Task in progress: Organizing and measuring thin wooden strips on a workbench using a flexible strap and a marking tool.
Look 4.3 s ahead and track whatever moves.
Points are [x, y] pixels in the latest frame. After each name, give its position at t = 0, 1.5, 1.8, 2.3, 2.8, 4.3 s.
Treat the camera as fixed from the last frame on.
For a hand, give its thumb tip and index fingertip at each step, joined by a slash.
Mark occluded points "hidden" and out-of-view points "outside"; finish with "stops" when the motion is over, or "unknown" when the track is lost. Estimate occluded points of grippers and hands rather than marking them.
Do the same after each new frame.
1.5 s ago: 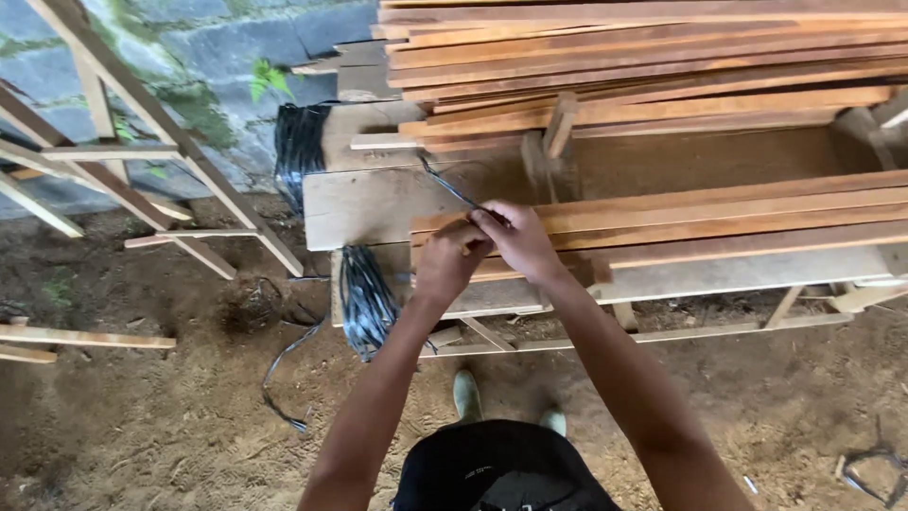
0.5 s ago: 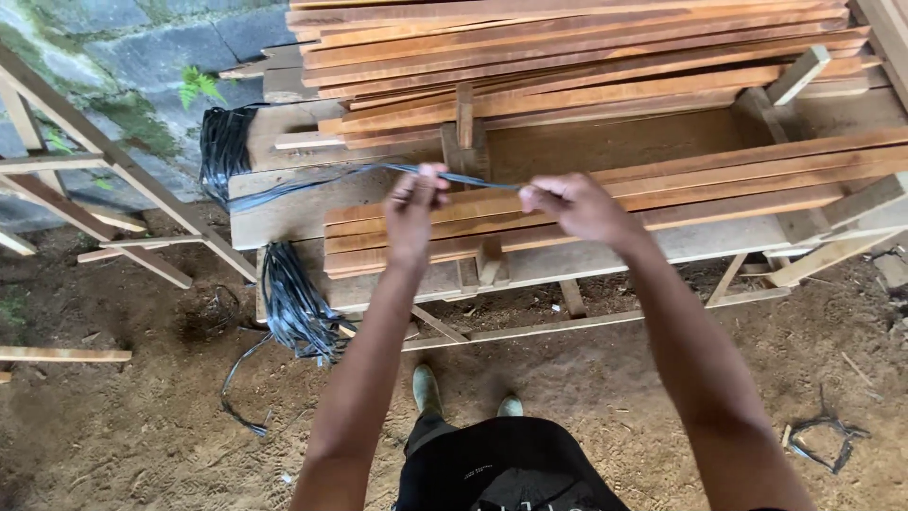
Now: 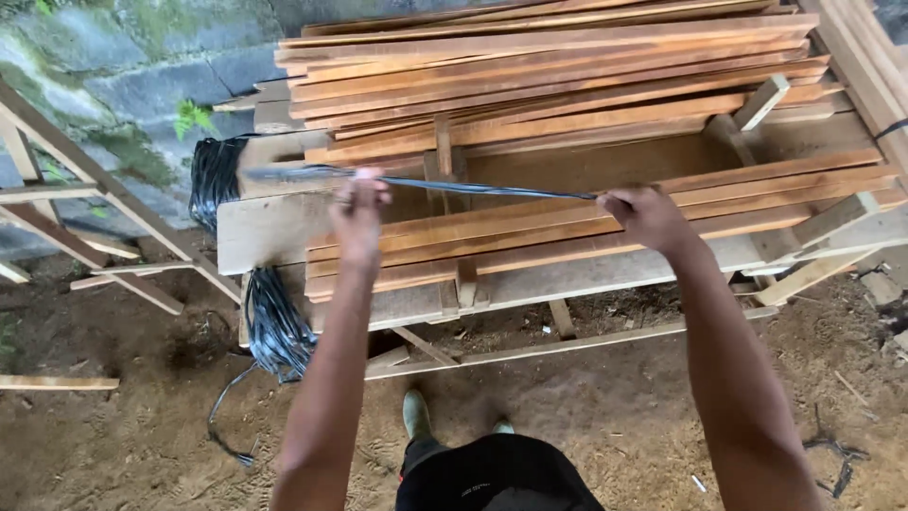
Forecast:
black plastic tying strap: [454, 187] [480, 163] [460, 177] [460, 176] [480, 194] [479, 161]
left hand: [368, 170]/[382, 167] [504, 185]/[502, 168] [430, 165]/[440, 161] [354, 159]/[370, 160] [443, 182]/[449, 178] [421, 163]/[430, 173]
right hand: [607, 204]/[598, 200] [505, 192]/[501, 191] [516, 203]/[510, 212] [603, 197]/[593, 199] [551, 197]/[558, 159] [541, 164]/[537, 161]

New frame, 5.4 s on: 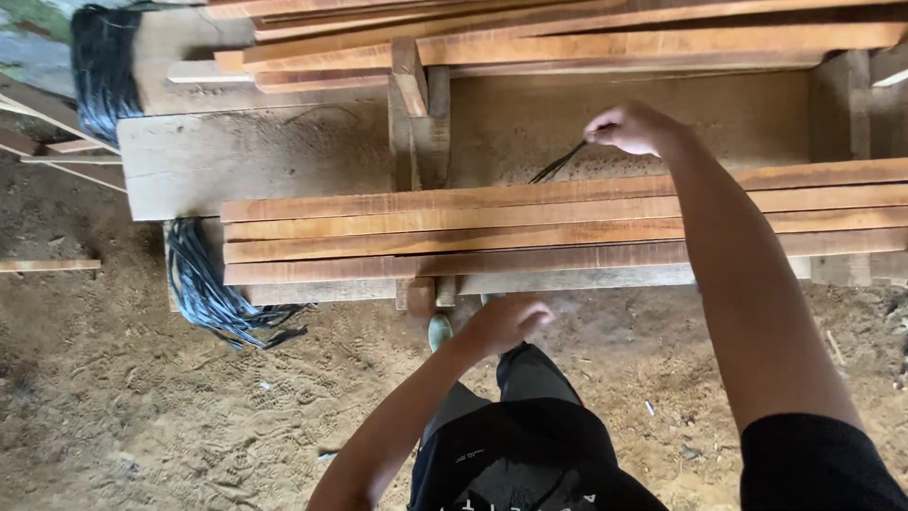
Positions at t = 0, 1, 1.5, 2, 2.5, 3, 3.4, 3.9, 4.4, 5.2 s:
black plastic tying strap: [558, 163] [552, 174] [534, 195] [534, 185] [507, 179] [498, 190] [496, 191] [508, 249] [498, 241] [494, 241]
left hand: [542, 316]/[548, 313] [499, 279]/[495, 277] [512, 263]/[510, 260] [484, 289]/[485, 296] [485, 308]/[483, 298] [500, 273]/[495, 275] [495, 281]/[494, 282] [500, 215]/[505, 229] [480, 157]/[494, 173] [497, 189]/[493, 184]
right hand: [595, 144]/[587, 136] [534, 175]/[542, 183] [532, 203]/[541, 172] [534, 252]/[531, 224] [514, 228]/[504, 214] [512, 262]/[499, 238] [506, 256]/[494, 239] [515, 230]/[524, 215] [538, 165]/[529, 166] [522, 170]/[512, 169]

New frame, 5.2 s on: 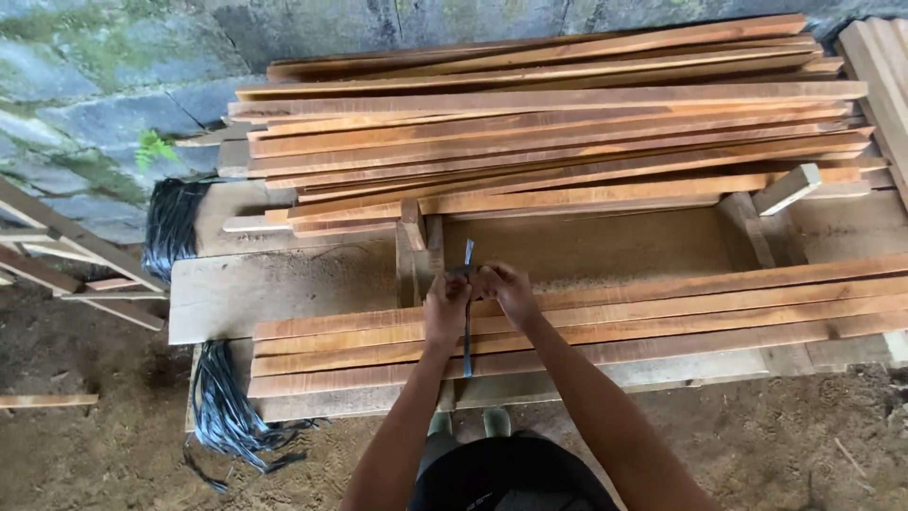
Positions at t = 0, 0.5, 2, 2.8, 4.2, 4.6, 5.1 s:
black plastic tying strap: [467, 324] [465, 322] [471, 326] [475, 318] [478, 315] [478, 317] [471, 295]
left hand: [468, 282]/[465, 278] [463, 278]/[458, 272] [467, 278]/[485, 290] [444, 266]/[452, 263] [466, 280]/[470, 287] [468, 303]/[466, 310] [443, 277]/[458, 281]
right hand: [486, 267]/[479, 266] [484, 266]/[481, 261] [482, 279]/[481, 282] [490, 248]/[486, 257] [478, 273]/[479, 268] [476, 265]/[480, 266] [473, 250]/[474, 254]

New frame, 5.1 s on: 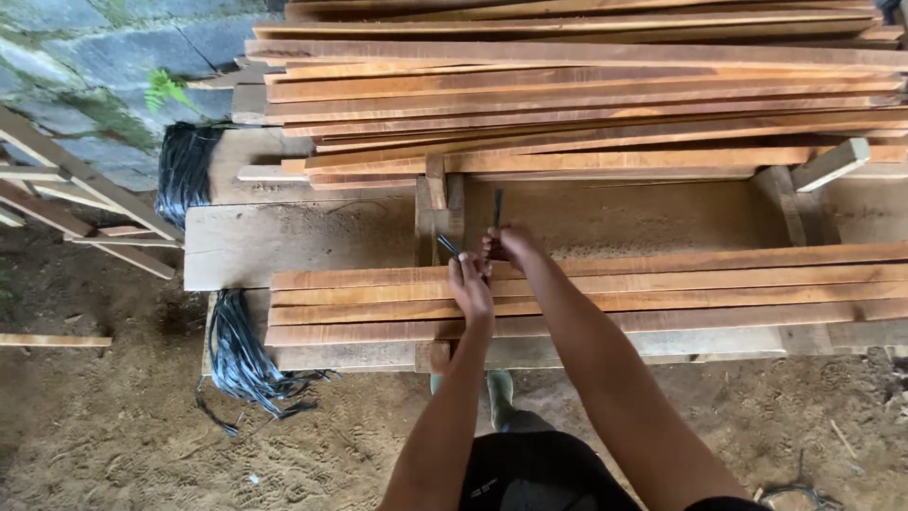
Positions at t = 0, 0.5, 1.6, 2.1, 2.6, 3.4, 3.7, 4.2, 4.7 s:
black plastic tying strap: [487, 273] [480, 264] [474, 273] [485, 282] [533, 275] [641, 317] [682, 327] stops
left hand: [460, 253]/[475, 258] [470, 275]/[477, 294] [456, 268]/[470, 276] [453, 272]/[468, 284] [453, 260]/[464, 265] [500, 260]/[496, 261] [506, 260]/[496, 263] [511, 264]/[503, 267] [517, 261]/[508, 269]
right hand: [489, 226]/[490, 230] [487, 224]/[490, 231] [485, 223]/[479, 235] [483, 225]/[480, 238] [506, 242]/[508, 246] [577, 271]/[586, 274] [671, 260]/[685, 267] stops

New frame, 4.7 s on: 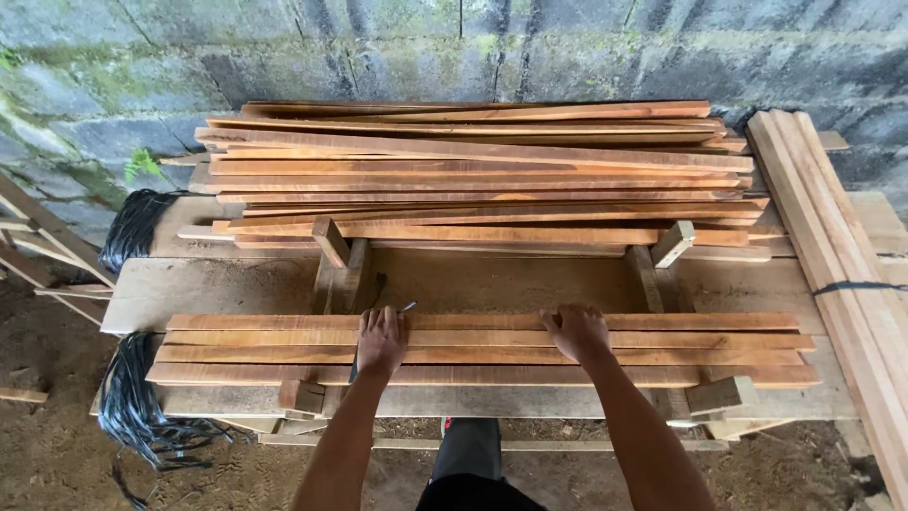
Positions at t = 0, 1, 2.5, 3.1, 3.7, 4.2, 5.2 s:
black plastic tying strap: [380, 324] [380, 324] [247, 336] [262, 310] [291, 333] [263, 305] [231, 282]
left hand: [401, 312]/[395, 319] [400, 313]/[394, 319] [357, 286]/[367, 295] [345, 306]/[346, 323] [355, 315]/[365, 329] [363, 313]/[374, 324] [345, 307]/[342, 321]
right hand: [543, 317]/[561, 329] [518, 324]/[543, 328] [364, 292]/[362, 304] [383, 298]/[392, 296] [399, 298]/[408, 314] [378, 274]/[392, 283] [384, 277]/[385, 288]

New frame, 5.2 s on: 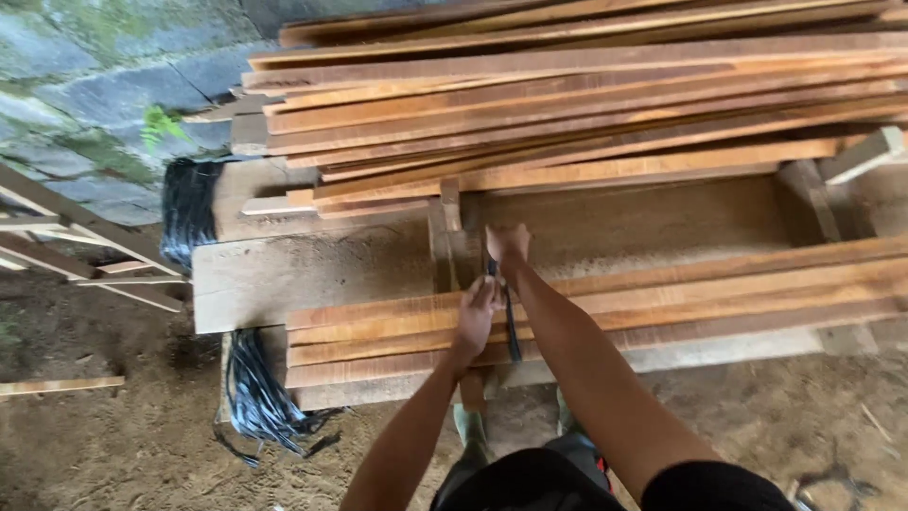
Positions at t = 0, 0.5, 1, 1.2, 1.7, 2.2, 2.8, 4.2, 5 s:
left hand: [490, 278]/[494, 296] [490, 288]/[507, 303] [491, 284]/[501, 309] [487, 279]/[494, 303] [493, 283]/[494, 308] [483, 282]/[491, 305] [496, 286]/[498, 309] [493, 251]/[493, 275] [510, 298]/[502, 303]
right hand: [491, 230]/[497, 242] [491, 235]/[492, 247] [488, 240]/[494, 252] [498, 230]/[498, 244] [491, 239]/[496, 246] [498, 233]/[503, 247] [502, 234]/[499, 248] [520, 312]/[519, 293] [516, 312]/[514, 296]

